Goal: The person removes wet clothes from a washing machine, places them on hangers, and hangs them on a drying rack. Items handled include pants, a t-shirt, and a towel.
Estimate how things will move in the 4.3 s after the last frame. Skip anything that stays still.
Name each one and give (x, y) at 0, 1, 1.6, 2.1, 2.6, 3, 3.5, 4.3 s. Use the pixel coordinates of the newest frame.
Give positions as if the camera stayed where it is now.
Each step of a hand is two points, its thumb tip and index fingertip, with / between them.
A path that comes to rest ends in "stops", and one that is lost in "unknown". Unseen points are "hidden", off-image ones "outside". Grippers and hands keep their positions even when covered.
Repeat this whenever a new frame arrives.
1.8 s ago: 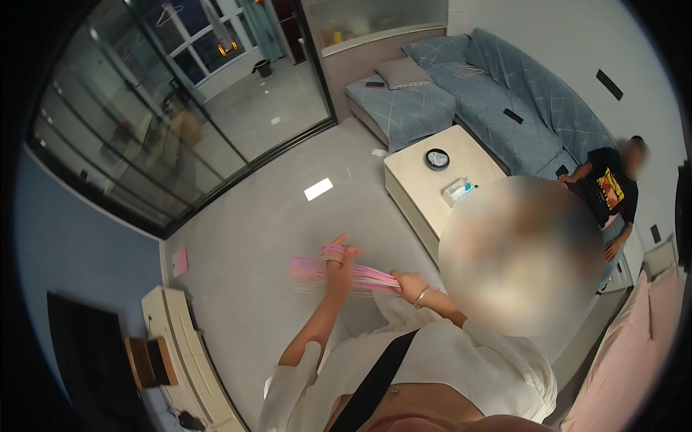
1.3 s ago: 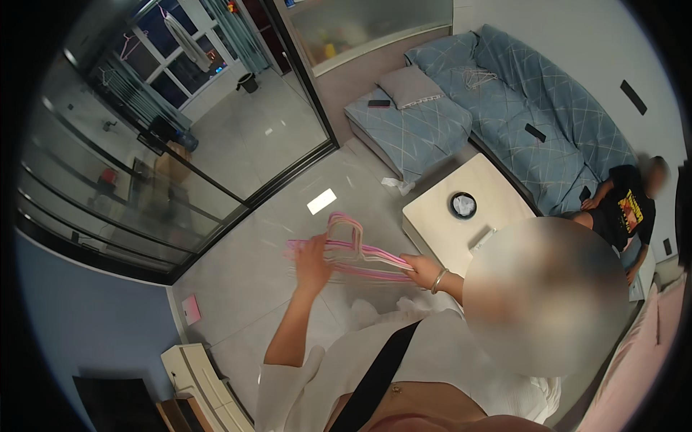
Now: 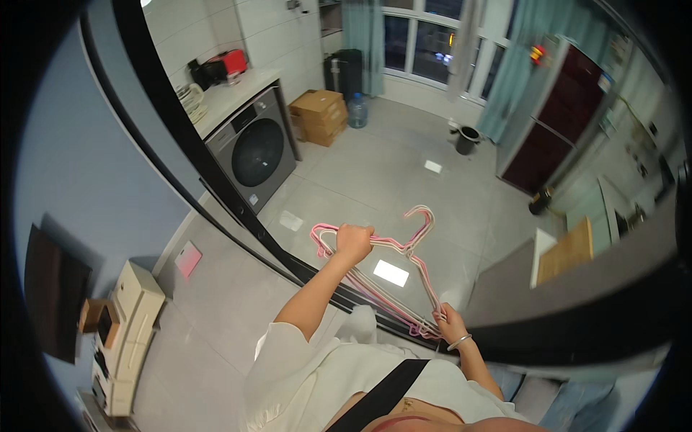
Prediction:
bunch of pink and white hangers: (384, 270) (290, 87) (247, 85) (250, 91) (247, 83) stops
left hand: (367, 242)/(369, 238) (279, 85)/(269, 85) (263, 92)/(263, 93) (266, 100)/(266, 102) (270, 119)/(269, 126) (264, 126)/(259, 139) (281, 146)/(272, 153) (281, 153)/(277, 164)
right hand: (433, 314)/(436, 313) (320, 84)/(321, 85) (268, 75)/(269, 77) (273, 74)/(270, 73) (283, 98)/(277, 102) (277, 133)/(270, 131) (298, 145)/(292, 148) (268, 114)/(273, 124)

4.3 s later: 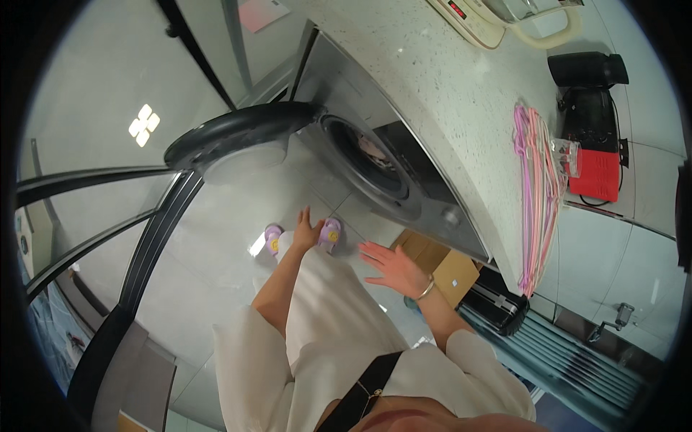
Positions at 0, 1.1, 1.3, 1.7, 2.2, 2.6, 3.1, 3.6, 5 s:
pale pink pants: (372, 151) (356, 193) (371, 242) (433, 330) outside outside outside outside outside
left hand: (326, 220)/(310, 204) (376, 259)/(372, 240) (320, 274)/(310, 257) (338, 316)/(340, 294) outside unknown
right hand: (396, 245)/(366, 245) (372, 221)/(361, 221) (395, 259)/(380, 260) (459, 326)/(437, 332) (444, 355)/(440, 338) outside outside outside (555, 263)/(560, 251)

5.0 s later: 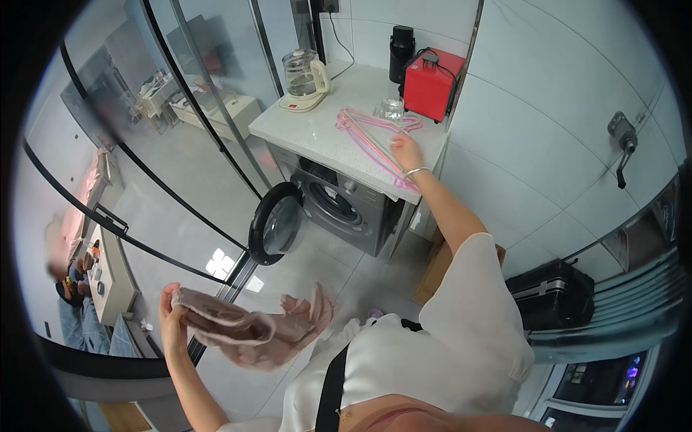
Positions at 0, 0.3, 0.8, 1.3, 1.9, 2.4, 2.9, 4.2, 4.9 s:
pale pink pants: (257, 329) (221, 325) (218, 316) (224, 303) (217, 311) (217, 316) (156, 335) (162, 347) (155, 360)
white hanger: hidden hidden hidden (391, 127) (260, 223) (208, 265) (116, 286) (123, 347) (119, 376)
left hand: (183, 305)/(177, 287) (143, 314)/(135, 302) (129, 294)/(123, 284) (134, 283)/(127, 276) (147, 285)/(135, 285) (165, 286)/(152, 286) (109, 318)/(107, 322) (141, 397)/(140, 403) (136, 403)/(135, 404)
right hand: (391, 148)/(394, 142) (411, 152)/(418, 150) (414, 145)/(419, 148) (419, 132)/(417, 132) (272, 196)/(259, 202) (198, 254)/(192, 261) (114, 255)/(107, 251) (115, 308)/(118, 316) (113, 334)/(116, 339)

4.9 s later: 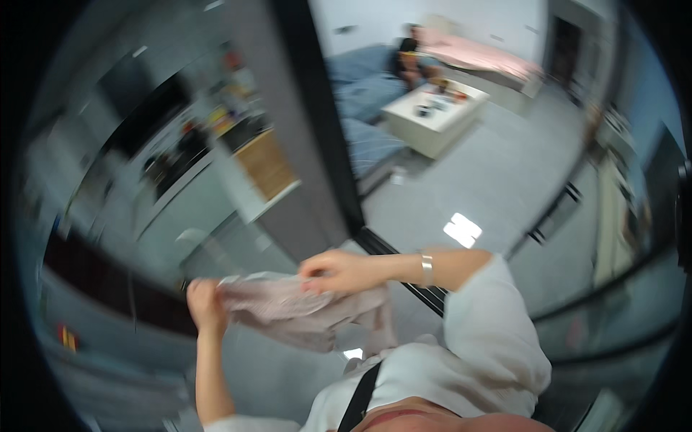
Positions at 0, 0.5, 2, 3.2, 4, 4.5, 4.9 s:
pale pink pants: (308, 311) (212, 284) (63, 245) (109, 286) stops
white hanger: (249, 279) (154, 250) hidden hidden hidden hidden hidden
left hand: (222, 289)/(221, 286) (135, 253)/(132, 249) (111, 278)/(98, 281) (337, 366)/(343, 370) outside outside outside
right hand: (314, 290)/(309, 288) (197, 251)/(190, 250) (54, 226)/(49, 222) (254, 343)/(256, 345) outside outside outside

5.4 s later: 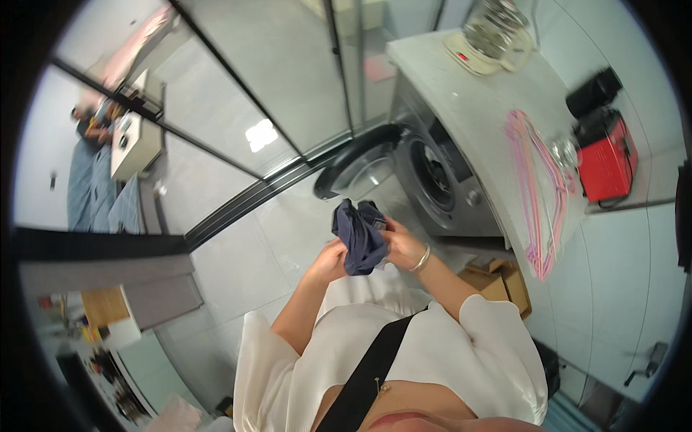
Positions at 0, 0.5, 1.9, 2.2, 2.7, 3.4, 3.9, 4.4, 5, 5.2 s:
navy underwear: (360, 235) (285, 241) (290, 216) (272, 209) (233, 199) (240, 212) (229, 216) (224, 222) (245, 217) (251, 216)
left hand: (349, 239)/(364, 235) (269, 241)/(278, 227) (259, 227)/(267, 221) (264, 220)/(240, 204) (175, 206)/(185, 207) (181, 253)/(184, 252) (170, 230)/(170, 229) (160, 215)/(161, 215) (179, 244)/(172, 235) (189, 235)/(190, 225)
right hand: (379, 230)/(367, 216) (290, 236)/(273, 216) (295, 182)/(283, 190) (278, 178)/(267, 182) (282, 157)/(279, 158) (335, 83)/(317, 81) (297, 177)/(284, 180) (289, 203)/(285, 191) (311, 148)/(304, 148) (312, 150)/(297, 149)

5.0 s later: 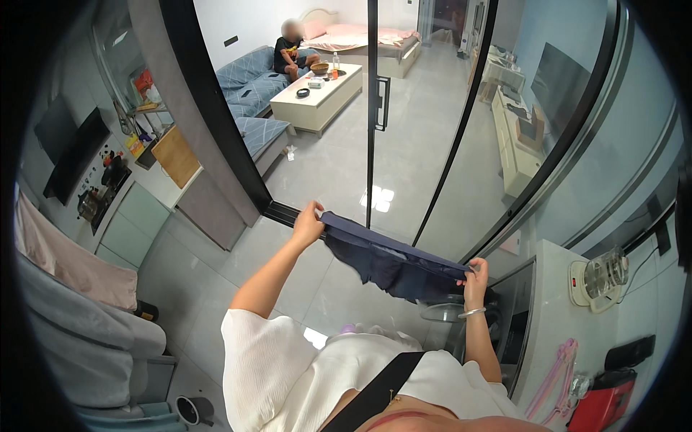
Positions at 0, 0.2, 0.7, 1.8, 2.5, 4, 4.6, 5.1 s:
navy underwear: (391, 264) (393, 266) (402, 239) (413, 322) (399, 337) (373, 340) (397, 327) (403, 299)
white hanger: hidden hidden hidden hidden (554, 408) (414, 368) (460, 344) (516, 298)
left hand: (322, 221)/(325, 210) (336, 226)/(344, 221) (343, 197)/(349, 191) (413, 315)/(414, 306) (409, 320)/(401, 312) (402, 328)/(397, 314) (419, 300)/(423, 299) (430, 246)/(438, 243)
right hand: (468, 270)/(466, 266) (465, 270)/(459, 261) (476, 252)/(478, 254) (559, 417)/(560, 419) (559, 430)/(564, 424) (425, 370)/(415, 378) (478, 340)/(477, 344) (412, 328)/(427, 310)

